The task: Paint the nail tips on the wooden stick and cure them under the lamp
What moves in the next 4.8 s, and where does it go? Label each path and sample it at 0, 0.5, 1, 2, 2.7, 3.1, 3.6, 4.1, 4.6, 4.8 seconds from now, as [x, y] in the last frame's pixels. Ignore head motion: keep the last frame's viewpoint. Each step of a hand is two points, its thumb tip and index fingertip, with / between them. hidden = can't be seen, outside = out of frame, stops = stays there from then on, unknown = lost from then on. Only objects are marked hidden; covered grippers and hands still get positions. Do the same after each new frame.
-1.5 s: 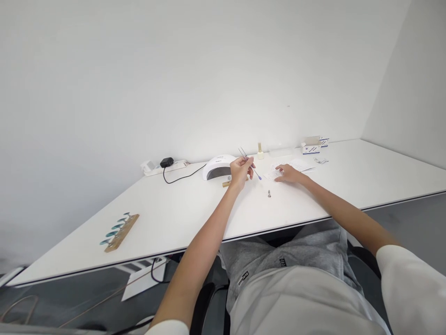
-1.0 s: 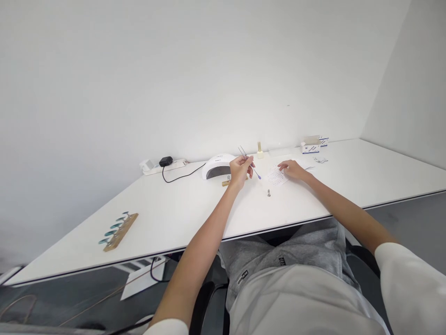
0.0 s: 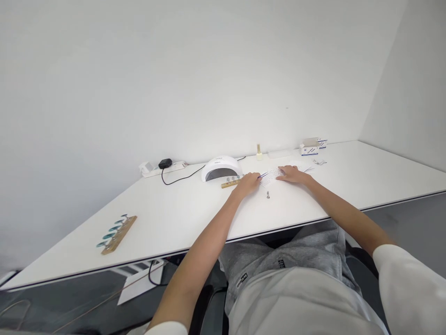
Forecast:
nail sticker sheet: [274, 175] [274, 175] [272, 177] [282, 161] [274, 166] [271, 171] [273, 168] [277, 170] [271, 175] [271, 175]
right hand: [276, 177]/[278, 169] [281, 180]/[279, 174] [280, 179]/[282, 179] [295, 153]/[284, 151] [276, 164]/[278, 163] [271, 171]/[272, 169] [274, 163]/[276, 165] [278, 163]/[284, 166] [269, 169]/[275, 172] [268, 170]/[277, 173]

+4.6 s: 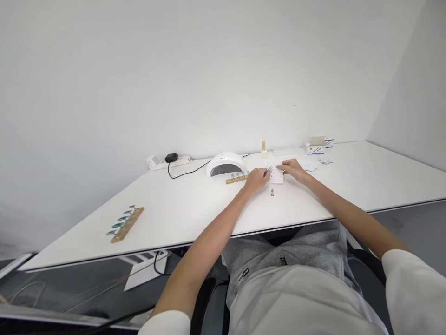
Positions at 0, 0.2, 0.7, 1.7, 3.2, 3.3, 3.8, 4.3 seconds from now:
left hand: [269, 170]/[266, 179] [269, 171]/[266, 179] [270, 171]/[267, 180] [270, 171]/[267, 180] [270, 169]/[269, 174] [270, 168]/[269, 174] [269, 167]/[269, 173] [268, 164]/[269, 170]
right hand: [274, 167]/[280, 170] [273, 168]/[281, 171] [274, 168]/[278, 171] [274, 168]/[277, 170] [274, 166]/[279, 170] [274, 166]/[279, 169] [275, 165]/[280, 169] [282, 172]/[279, 168]

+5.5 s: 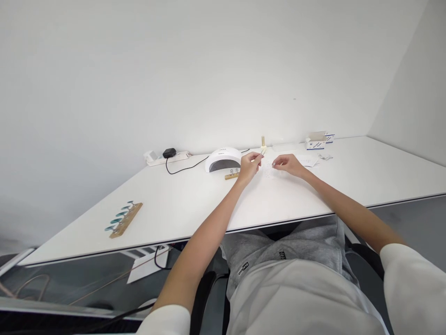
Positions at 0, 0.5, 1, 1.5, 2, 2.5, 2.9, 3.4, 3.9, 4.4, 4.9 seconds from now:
purple tweezers: [259, 157] [263, 165] [263, 165] [264, 165] [264, 165] [259, 158] [257, 157] [259, 158] [261, 158] [261, 159] [254, 155]
left hand: [263, 155]/[263, 158] [270, 161]/[267, 167] [270, 160]/[267, 167] [271, 161]/[267, 167] [270, 161]/[267, 168] [265, 154]/[265, 160] [263, 152]/[262, 156] [263, 150]/[258, 155] [265, 152]/[261, 156] [267, 154]/[263, 157] [258, 150]/[255, 155]

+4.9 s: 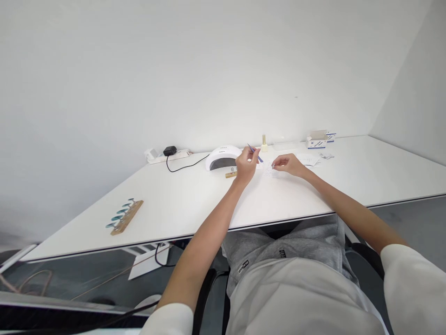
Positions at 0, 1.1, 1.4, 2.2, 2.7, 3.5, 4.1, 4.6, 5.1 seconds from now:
purple tweezers: [255, 154] [260, 156] [260, 156] [255, 154] [256, 156] [256, 158] [258, 164] [261, 166] [261, 162]
nail tip on small metal holder: [273, 167] [273, 167] [274, 168] [271, 178] [268, 187] stops
left hand: [259, 148]/[256, 153] [264, 148]/[259, 153] [264, 150]/[260, 155] [259, 148]/[255, 155] [260, 149]/[256, 155] [260, 156]/[259, 160] [261, 161]/[260, 167] [262, 164]/[261, 171] [263, 161]/[263, 165]
right hand: [274, 169]/[274, 167] [273, 171]/[273, 169] [274, 171]/[274, 169] [272, 180]/[272, 178] [269, 190]/[268, 188] [281, 170]/[275, 168] [280, 177]/[276, 166] [279, 177]/[282, 164] [278, 161]/[279, 159]

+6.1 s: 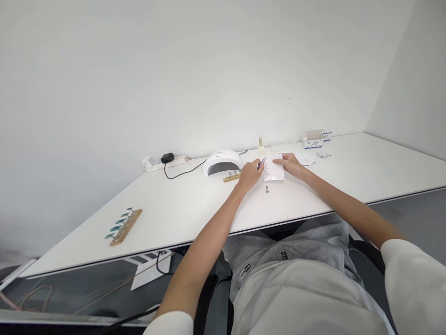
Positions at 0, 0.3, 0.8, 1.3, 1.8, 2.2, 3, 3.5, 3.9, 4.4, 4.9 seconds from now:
right hand: [271, 161]/[272, 160] [272, 162]/[272, 160] [272, 161]/[271, 158] [273, 160]/[272, 158] [273, 160]/[272, 158] [273, 160]/[273, 159] [271, 159]/[272, 158] [272, 159]/[272, 159] [277, 161]/[275, 160] [277, 184]/[270, 180] [268, 192]/[266, 190]

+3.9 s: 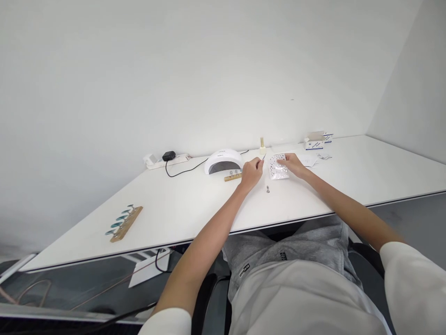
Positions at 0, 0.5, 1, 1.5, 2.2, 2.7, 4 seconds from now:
nail tip on small metal holder: [268, 189] [268, 189] [268, 189] [277, 159] stops
left hand: [262, 160]/[259, 168] [260, 161]/[259, 167] [259, 161]/[258, 168] [264, 160]/[264, 167] [267, 161]/[269, 163] stops
right hand: [277, 162]/[276, 161] [277, 185]/[270, 180] [268, 192]/[267, 190] [275, 162]/[277, 160] [276, 158]/[275, 158] stops

